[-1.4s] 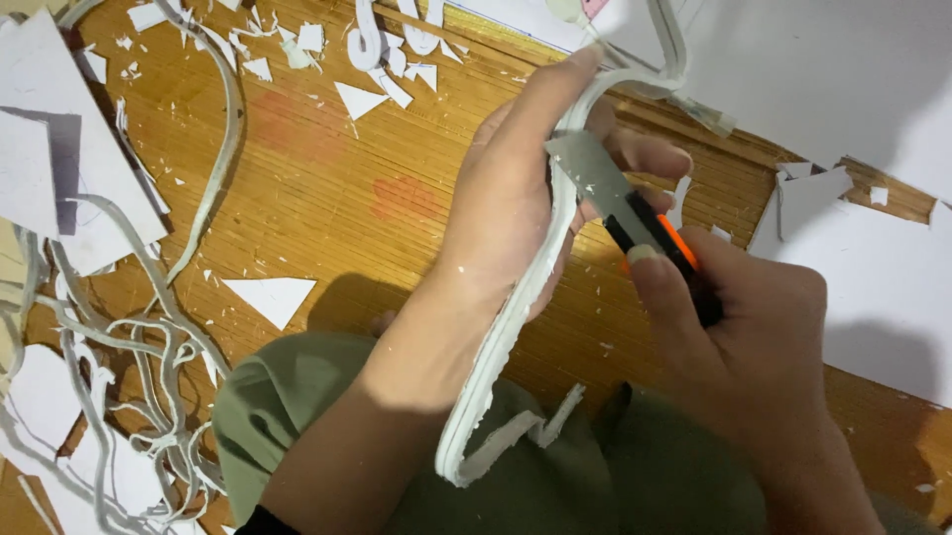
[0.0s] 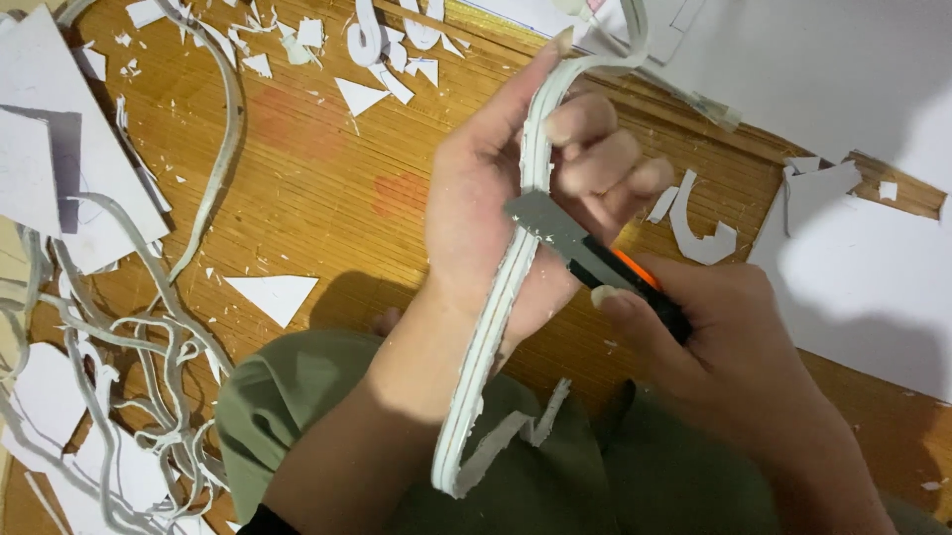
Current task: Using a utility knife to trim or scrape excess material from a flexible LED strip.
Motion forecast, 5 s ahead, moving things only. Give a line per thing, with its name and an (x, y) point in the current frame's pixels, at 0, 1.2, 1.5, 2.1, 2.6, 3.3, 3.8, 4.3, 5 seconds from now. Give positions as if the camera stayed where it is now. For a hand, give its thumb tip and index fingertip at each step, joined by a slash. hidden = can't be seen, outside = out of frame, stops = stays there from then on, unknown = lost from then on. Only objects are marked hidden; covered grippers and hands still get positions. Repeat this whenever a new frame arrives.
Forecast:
orange and black utility knife: (599, 265) (566, 281) (570, 271) (569, 277) (573, 269) (519, 317) (722, 224) (796, 221) (747, 191)
white flexible LED strip: (521, 253) (504, 270) (508, 264) (505, 269) (517, 260) (531, 210) (636, 309) (685, 253) (625, 155)
left hand: (531, 59)/(548, 109) (523, 66)/(522, 126) (514, 72)/(513, 129) (519, 74)/(508, 134) (530, 64)/(522, 123) (431, 62)/(501, 123) (591, 178)/(612, 247) (573, 208)/(601, 177) (549, 122)/(534, 103)
right hand: (614, 306)/(634, 334) (577, 320)/(572, 323) (583, 314)/(584, 318) (581, 314)/(582, 334) (583, 306)/(596, 332) (519, 352)/(563, 379) (728, 258)/(747, 238) (765, 256)/(795, 257) (722, 223)/(762, 255)

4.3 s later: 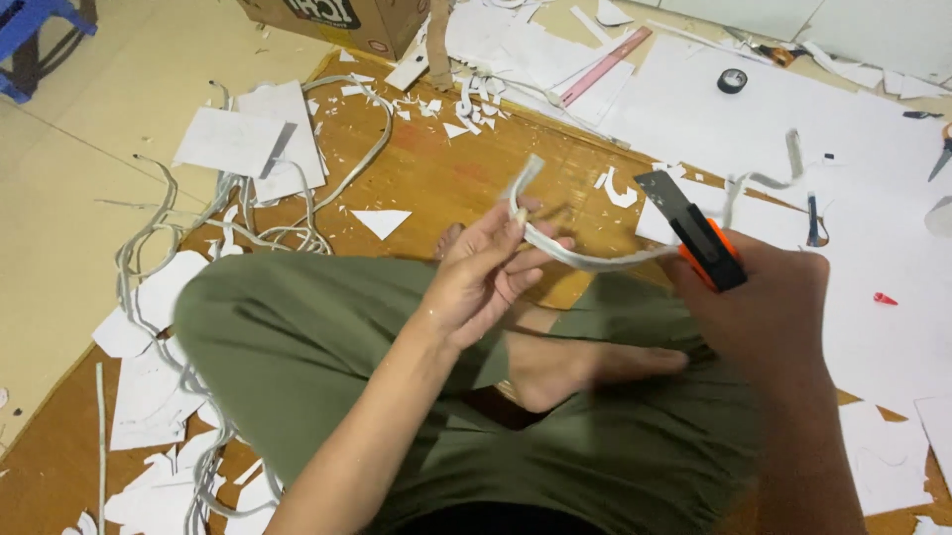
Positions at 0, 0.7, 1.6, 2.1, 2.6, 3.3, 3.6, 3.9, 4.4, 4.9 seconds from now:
orange and black utility knife: (693, 232) (649, 209) (643, 248) (581, 259) (655, 228) (630, 260) (626, 269) (610, 263) (582, 288) (594, 262)
white flexible LED strip: (610, 263) (551, 185) (553, 225) (519, 210) (611, 213) (546, 288) (557, 301) (556, 309) (524, 313) (521, 288)
left hand: (514, 230)/(536, 204) (486, 161)/(475, 147) (456, 86)/(489, 56) (390, 62)/(418, 55) (559, 135)/(584, 176) (569, 137)/(557, 234) (569, 152)/(633, 141) (541, 153)/(557, 233) (540, 137)/(564, 214) (529, 121)/(541, 207)
right hand: (674, 262)/(697, 261) (635, 236)/(668, 260) (584, 342)/(570, 334) (548, 345)/(580, 344) (576, 297)/(593, 314) (674, 266)/(680, 312) (658, 272)/(659, 295) (633, 266)/(630, 299) (609, 292)/(609, 331) (616, 268)/(623, 294)

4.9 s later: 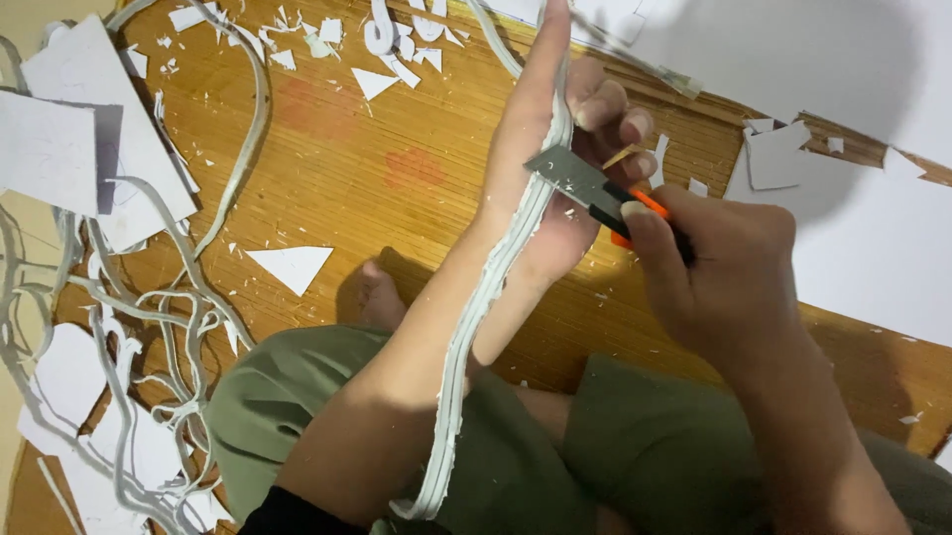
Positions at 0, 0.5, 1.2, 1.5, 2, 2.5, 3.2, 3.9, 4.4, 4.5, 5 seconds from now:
orange and black utility knife: (613, 207) (600, 216) (606, 220) (608, 214) (642, 192) (599, 199) (601, 212) (603, 218) (592, 228) (589, 224) (571, 258)
white flexible LED strip: (525, 220) (525, 225) (521, 231) (524, 230) (547, 226) (531, 223) (527, 222) (533, 228) (526, 237) (522, 236) (523, 222)
left hand: (542, 11)/(553, 120) (543, 28)/(561, 116) (541, 32)/(558, 116) (552, 29)/(552, 124) (572, 37)/(582, 109) (549, 31)/(558, 131) (538, 35)/(555, 99) (548, 38)/(574, 83) (552, 46)/(575, 87) (547, 46)/(574, 81) (531, 50)/(562, 92)
right hand: (638, 212)/(645, 245) (625, 218)/(614, 239) (636, 218)/(642, 265) (635, 213)/(648, 249) (679, 195)/(674, 231) (627, 216)/(620, 272) (627, 222)/(630, 251) (630, 226)/(646, 264) (614, 229)/(633, 272) (618, 226)/(625, 252) (597, 258)/(632, 285)

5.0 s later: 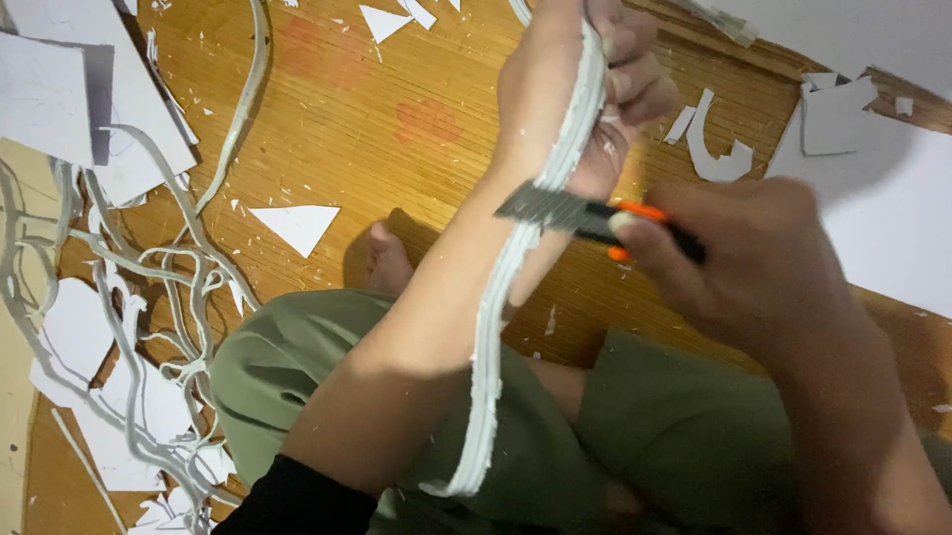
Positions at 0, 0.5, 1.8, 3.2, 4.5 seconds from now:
orange and black utility knife: (598, 223) (595, 229) (583, 261) (563, 273) (563, 274)
white flexible LED strip: (547, 181) (555, 177) (558, 190) (554, 179) (488, 175)
left hand: outside/(604, 21) outside/(586, 25) outside/(572, 33) outside/(567, 14) outside
right hand: (629, 224)/(666, 255) (629, 229)/(652, 250) (609, 269)/(616, 315) (582, 273)/(580, 353) (586, 292)/(568, 315)

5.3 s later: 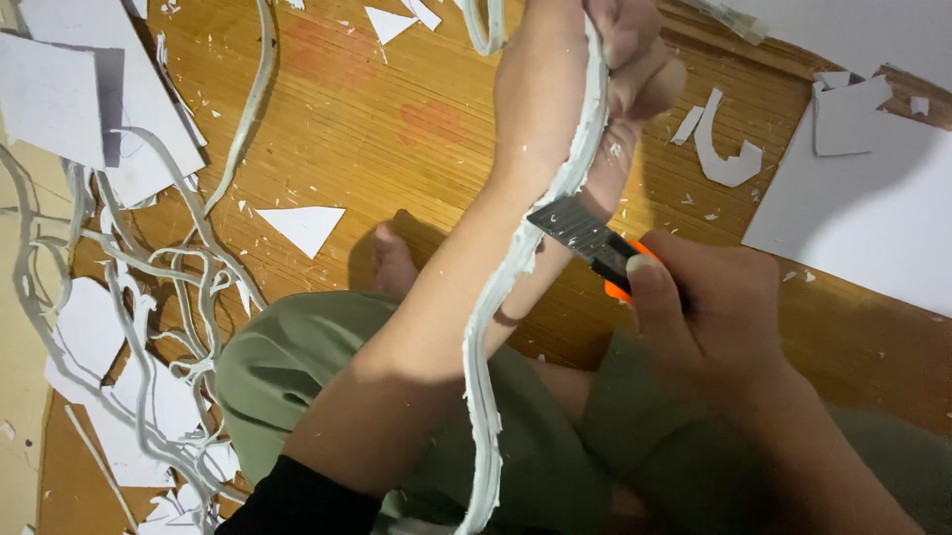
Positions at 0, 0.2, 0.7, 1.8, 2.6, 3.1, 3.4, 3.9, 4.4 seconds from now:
orange and black utility knife: (610, 257) (601, 261) (591, 274) (660, 213) (656, 214) (683, 200) (728, 169) (751, 148) (720, 192)
white flexible LED strip: (565, 181) (562, 187) (564, 195) (584, 189) (590, 191) (600, 196) (638, 161) (675, 157) (589, 113)
left hand: outside/(593, 11) outside/(623, 32) outside/(600, 43) outside/(564, 17) outside/(566, 30) outside/(576, 40) outside/(675, 46) (729, 76)/(702, 130) outside/(676, 36)
right hand: (644, 271)/(634, 299) (632, 268)/(648, 299) (619, 285)/(630, 318) (596, 264)/(593, 239) (603, 255)/(603, 242) (601, 260)/(603, 264) (644, 232)/(652, 241) (684, 182)/(693, 204) (710, 272)/(663, 233)

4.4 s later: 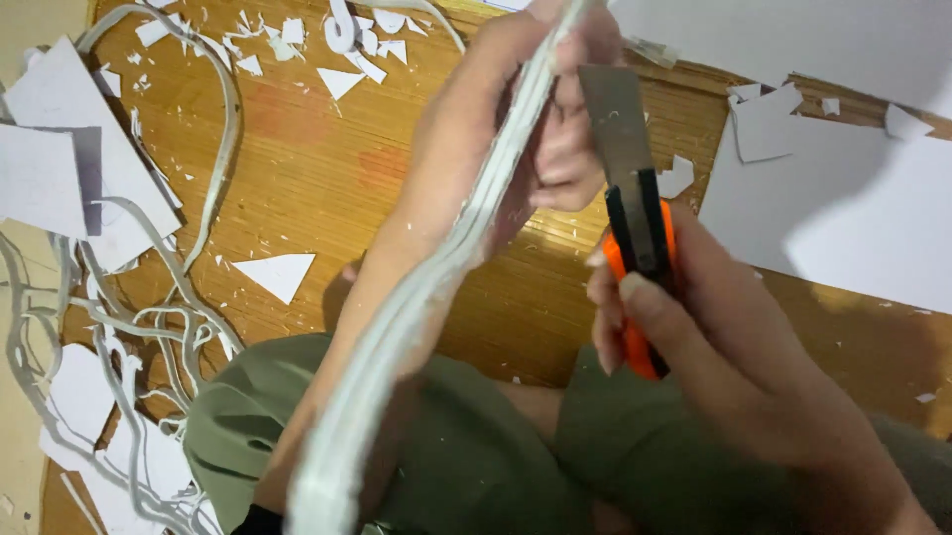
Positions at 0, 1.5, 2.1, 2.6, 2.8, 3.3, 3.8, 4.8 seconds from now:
orange and black utility knife: (635, 223) (571, 250) (565, 270) (571, 272) (570, 273) (571, 278) (576, 267) (566, 260)
white flexible LED strip: (497, 171) (476, 186) (474, 212) (474, 222) (480, 224) (479, 232) (509, 249) (509, 227)
left hand: (531, 12)/(553, 107) outside/(523, 138) (607, 52)/(560, 158) (588, 52)/(529, 171) (573, 29)/(526, 167) (596, 53)/(549, 195) (639, 76)/(575, 194) (570, 32)/(569, 160)
right hand: (635, 293)/(595, 262) (601, 292)/(563, 310) (583, 303)/(583, 367) (594, 310)/(587, 364) (591, 309)/(579, 363) (595, 315)/(590, 372) (603, 302)/(574, 324) (589, 281)/(572, 350)

